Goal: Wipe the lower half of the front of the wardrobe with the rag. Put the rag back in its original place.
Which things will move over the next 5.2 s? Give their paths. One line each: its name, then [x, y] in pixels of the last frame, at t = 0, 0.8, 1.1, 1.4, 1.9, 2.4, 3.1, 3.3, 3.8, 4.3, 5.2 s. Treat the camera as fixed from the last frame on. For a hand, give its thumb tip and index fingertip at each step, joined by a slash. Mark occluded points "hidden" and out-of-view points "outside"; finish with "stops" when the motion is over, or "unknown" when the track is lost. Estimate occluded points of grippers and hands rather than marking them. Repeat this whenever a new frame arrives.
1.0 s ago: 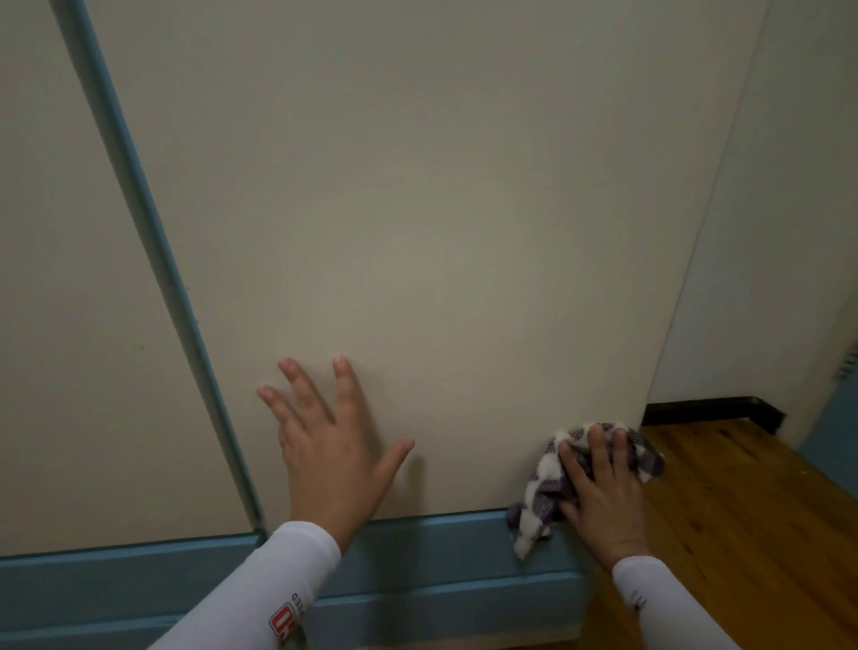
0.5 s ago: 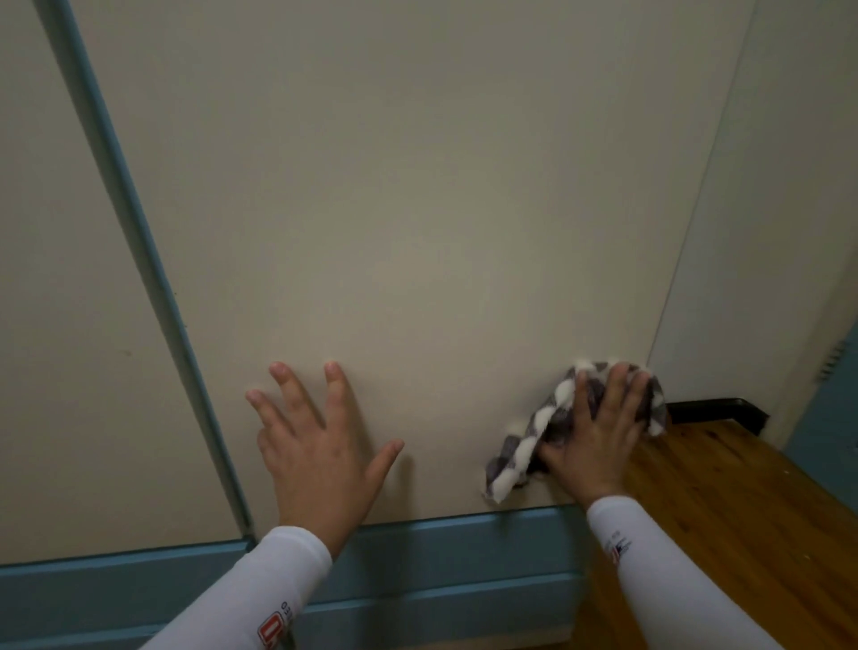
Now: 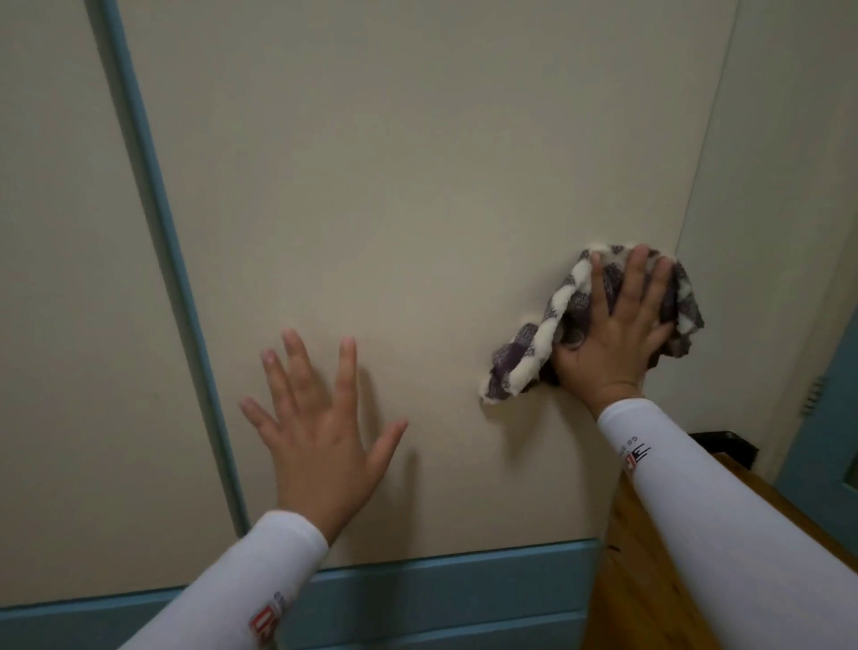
purple and white checkered rag: [603, 314] [494, 105] outside outside outside outside hidden hidden outside outside hidden
left hand: [405, 412]/[342, 337] [389, 126]/[364, 63] outside outside unknown
right hand: [545, 303]/[594, 248] [388, 129]/[436, 17] outside outside outside outside unknown

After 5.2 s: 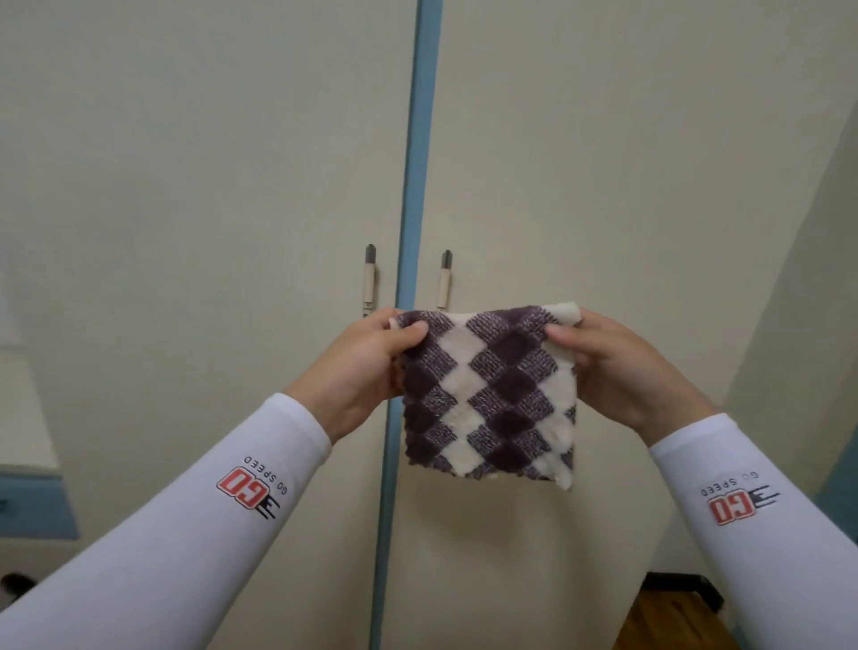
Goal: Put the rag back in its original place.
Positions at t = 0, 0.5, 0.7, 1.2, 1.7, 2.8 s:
purple and white checkered rag: [489, 393] [61, 403] outside outside outside [77, 421]
left hand: [428, 327]/[442, 324] outside outside outside outside [75, 388]/[69, 393]
right hand: [543, 335]/[515, 321] [132, 314]/[139, 316] outside outside [20, 343]/[33, 343] [120, 392]/[139, 387]

